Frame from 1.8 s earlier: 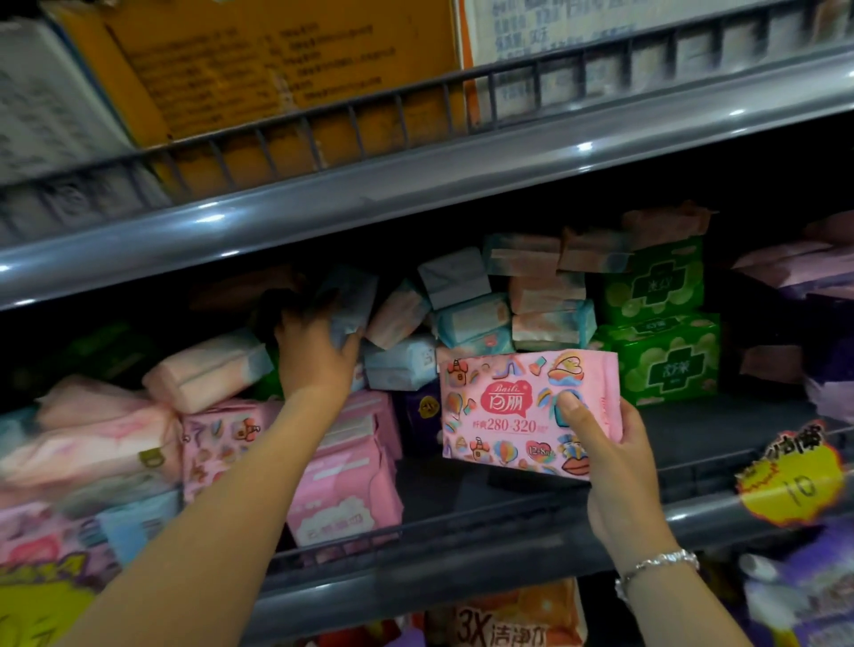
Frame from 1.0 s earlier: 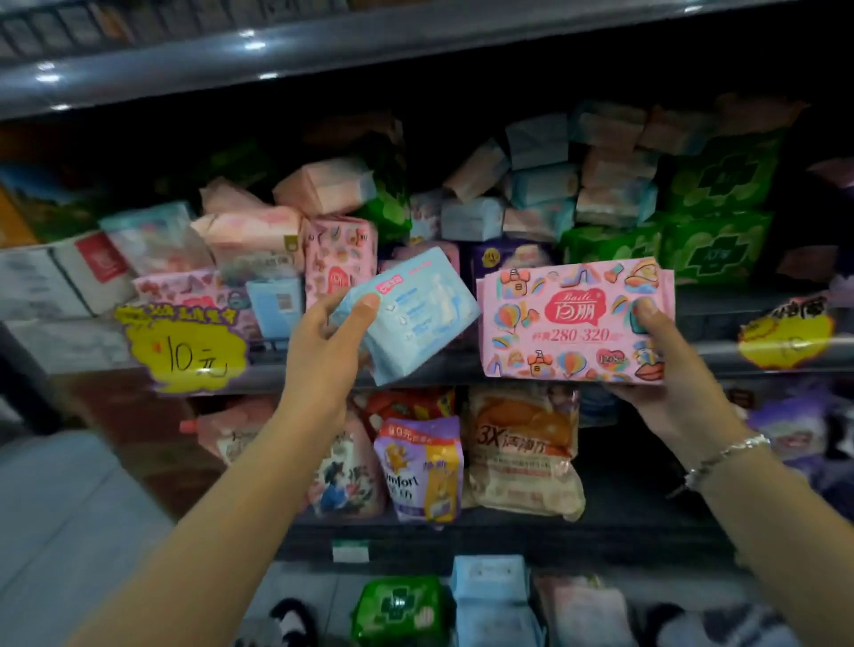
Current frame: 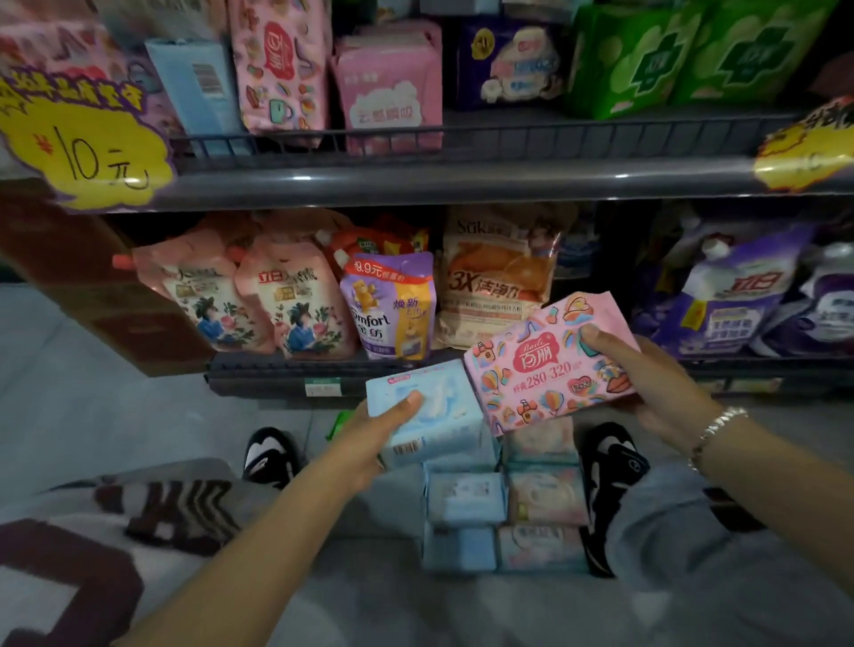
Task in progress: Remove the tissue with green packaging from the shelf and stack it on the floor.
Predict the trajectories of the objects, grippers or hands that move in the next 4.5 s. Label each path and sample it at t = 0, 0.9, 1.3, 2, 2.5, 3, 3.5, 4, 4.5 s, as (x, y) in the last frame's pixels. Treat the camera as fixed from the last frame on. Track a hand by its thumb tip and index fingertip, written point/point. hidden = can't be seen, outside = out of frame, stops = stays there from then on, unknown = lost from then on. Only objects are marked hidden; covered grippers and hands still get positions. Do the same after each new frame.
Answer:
pink cartoon-patterned tissue pack: (550, 363) (543, 410) (530, 413) (526, 418) (524, 416) (519, 420) (513, 438) (498, 427) (379, 422)
light blue tissue pack: (426, 412) (465, 566) (468, 548) (467, 556) (469, 585) (456, 608) stops
left hand: (422, 396)/(424, 391) (455, 550)/(431, 525) (456, 567)/(456, 513) (465, 565)/(432, 521) (442, 583)/(428, 585) (433, 594)/(420, 601) (411, 502)/(417, 520) (445, 412)/(470, 428) (312, 389)/(363, 421)
right hand: (581, 335)/(570, 338) (561, 382)/(560, 387) (545, 387)/(551, 390) (543, 392)/(541, 396) (541, 390)/(541, 394) (533, 394)/(533, 401) (528, 411)/(528, 419) (529, 403)/(520, 419) (404, 395)/(403, 400)

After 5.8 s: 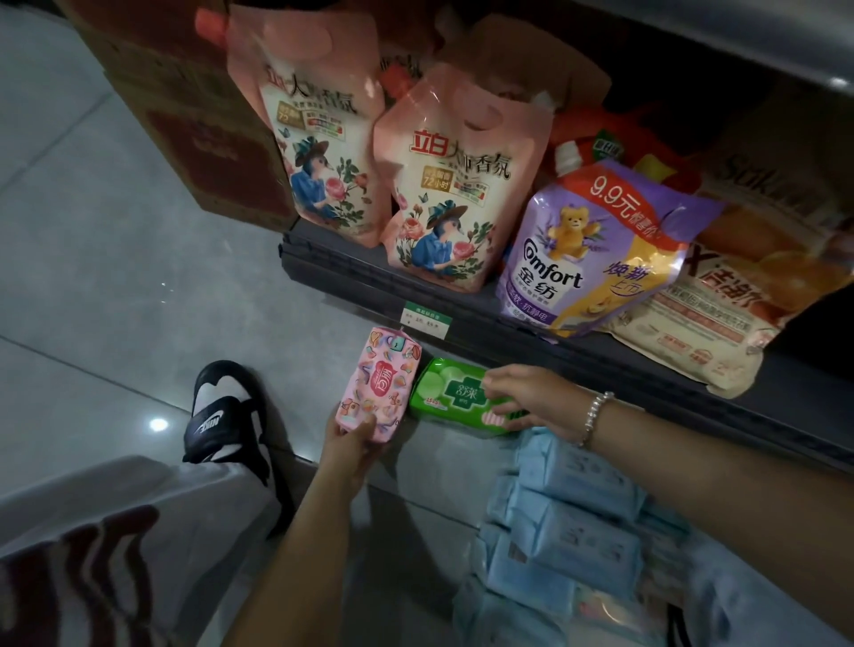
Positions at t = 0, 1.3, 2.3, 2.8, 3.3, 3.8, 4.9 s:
pink tissue pack with cloud logo: hidden outside outside outside outside hidden (399, 322)
pink tissue pack with white label: hidden hidden outside outside outside hidden (294, 277)
left hand: (373, 421)/(361, 405) outside outside outside outside unknown
right hand: (480, 380)/(477, 378) outside outside outside outside unknown

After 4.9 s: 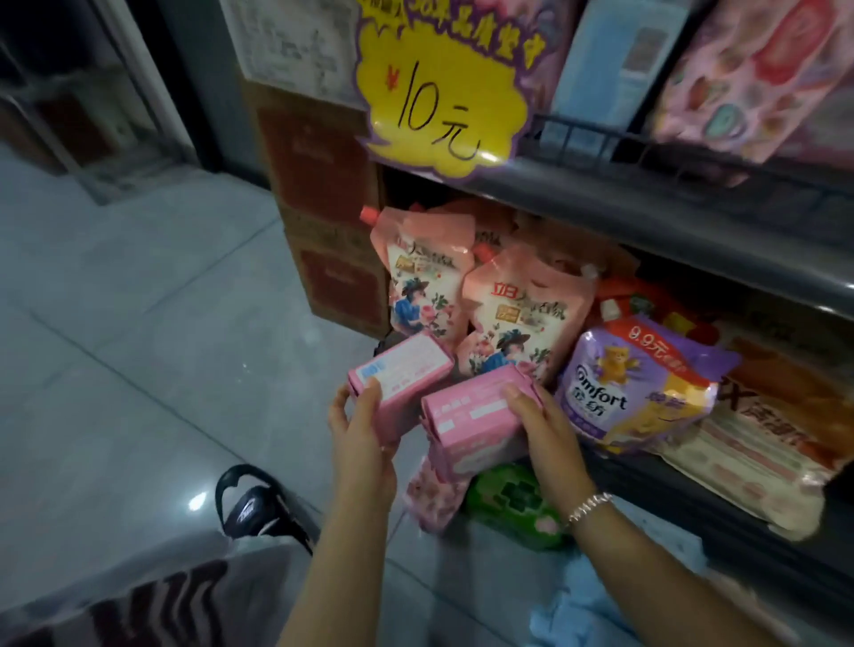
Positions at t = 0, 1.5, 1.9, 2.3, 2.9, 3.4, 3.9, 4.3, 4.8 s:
pink tissue pack with cloud logo: (480, 420) (362, 468) (360, 492) (381, 494) stops
pink tissue pack with white label: (402, 379) (414, 427) stops
left hand: (375, 386)/(357, 381) (342, 468)/(349, 462) (345, 493)/(346, 486) (368, 500)/(347, 496) (451, 412)/(451, 387) outside outside outside outside
right hand: (504, 390)/(498, 376) (406, 437)/(403, 433) (409, 459)/(409, 455) (409, 460)/(410, 455) (505, 427)/(505, 398) outside outside outside outside

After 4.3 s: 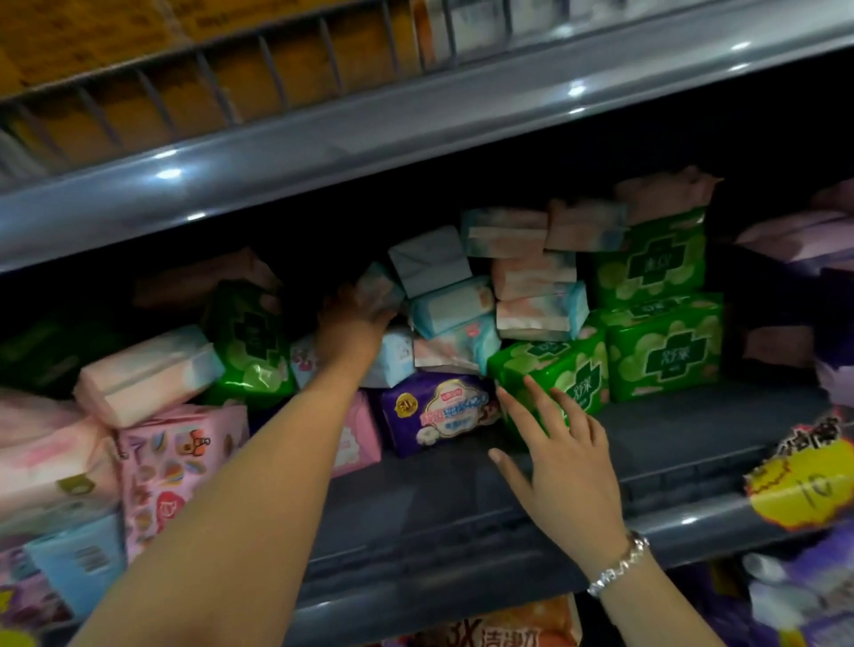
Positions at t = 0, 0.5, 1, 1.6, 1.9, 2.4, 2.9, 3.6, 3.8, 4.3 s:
peach and teal tissue pack: (375, 293) (379, 318) (501, 429) (527, 412) (525, 411) (523, 415) (435, 493) outside outside outside
light blue 100% cotton tissue pack: (430, 260) (430, 260) (430, 260) (431, 258) (442, 268) (386, 258) (241, 547) outside outside outside
left hand: (394, 301)/(360, 286) (352, 353)/(354, 352) (471, 413)/(477, 393) (421, 212)/(371, 251) (436, 240)/(440, 271) (390, 255)/(379, 268) (177, 573)/(239, 524) outside outside outside
right hand: (497, 447)/(508, 396) (480, 445)/(506, 366) (502, 441)/(528, 395) (532, 405)/(551, 381) (526, 405)/(543, 382) (514, 427)/(540, 384) (439, 487)/(461, 426) outside outside outside

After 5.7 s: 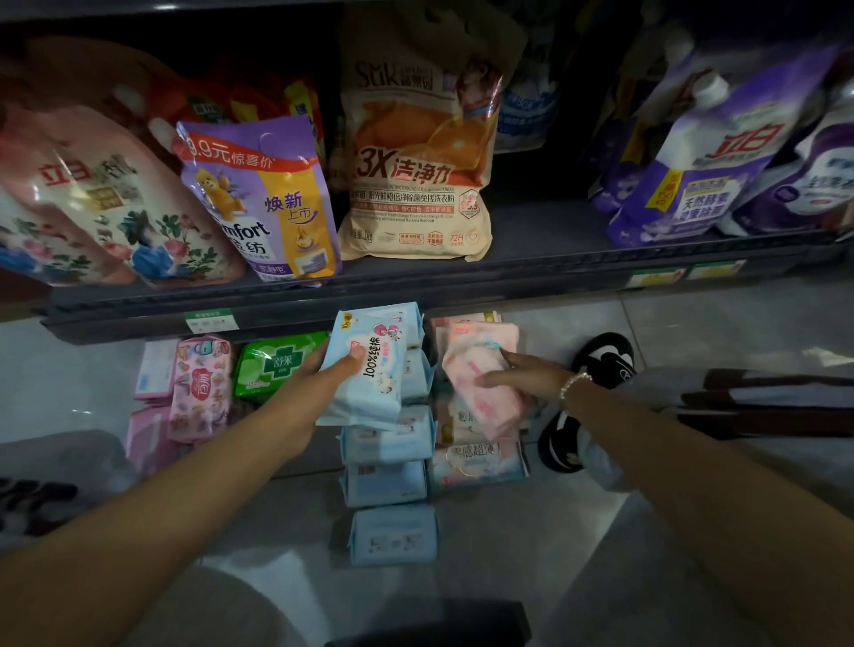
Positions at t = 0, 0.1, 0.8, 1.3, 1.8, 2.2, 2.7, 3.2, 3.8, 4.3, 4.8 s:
peach and teal tissue pack: (483, 380) (488, 370) (505, 378) (495, 391) (484, 469) (481, 493) (488, 521) (489, 531) stops
light blue 100% cotton tissue pack: (366, 365) (366, 365) (368, 368) (362, 371) (369, 369) (373, 369) (372, 371) (368, 375) (379, 422) (372, 477) (379, 502)
left hand: (362, 348)/(362, 341) (362, 347)/(364, 342) (365, 346)/(365, 339) (365, 347)/(365, 340) (371, 349)/(371, 339) (374, 350)/(374, 341) (369, 352)/(370, 345) (367, 357)/(365, 347) (375, 404)/(376, 365) (351, 426)/(366, 468) (364, 489)/(343, 478)
right hand: (469, 387)/(481, 368) (478, 374)/(481, 378) (501, 357)/(488, 346) (492, 397)/(485, 348) (489, 474)/(481, 430) (490, 486)/(468, 457) (471, 494)/(476, 472) (486, 481)/(482, 468) (433, 381)/(430, 372) (401, 453)/(393, 430) (412, 465)/(399, 470)

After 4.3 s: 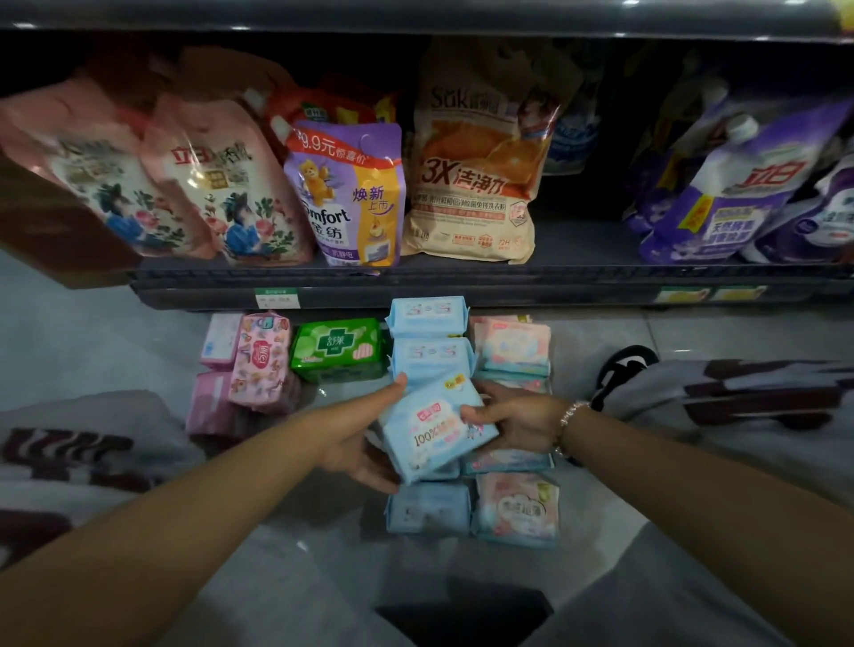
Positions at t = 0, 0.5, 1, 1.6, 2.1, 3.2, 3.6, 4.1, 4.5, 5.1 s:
light blue 100% cotton tissue pack: (436, 424) (428, 462) (427, 459) (429, 471) hidden hidden hidden hidden hidden hidden
left hand: (416, 384)/(421, 428) (410, 454)/(389, 445) (417, 452)/(386, 430) (421, 368)/(402, 346) (459, 64)/outside outside outside outside outside outside
right hand: (454, 416)/(444, 399) (455, 436)/(441, 442) (443, 432)/(446, 434) (458, 351)/(468, 343) (515, 36)/outside outside outside outside outside outside

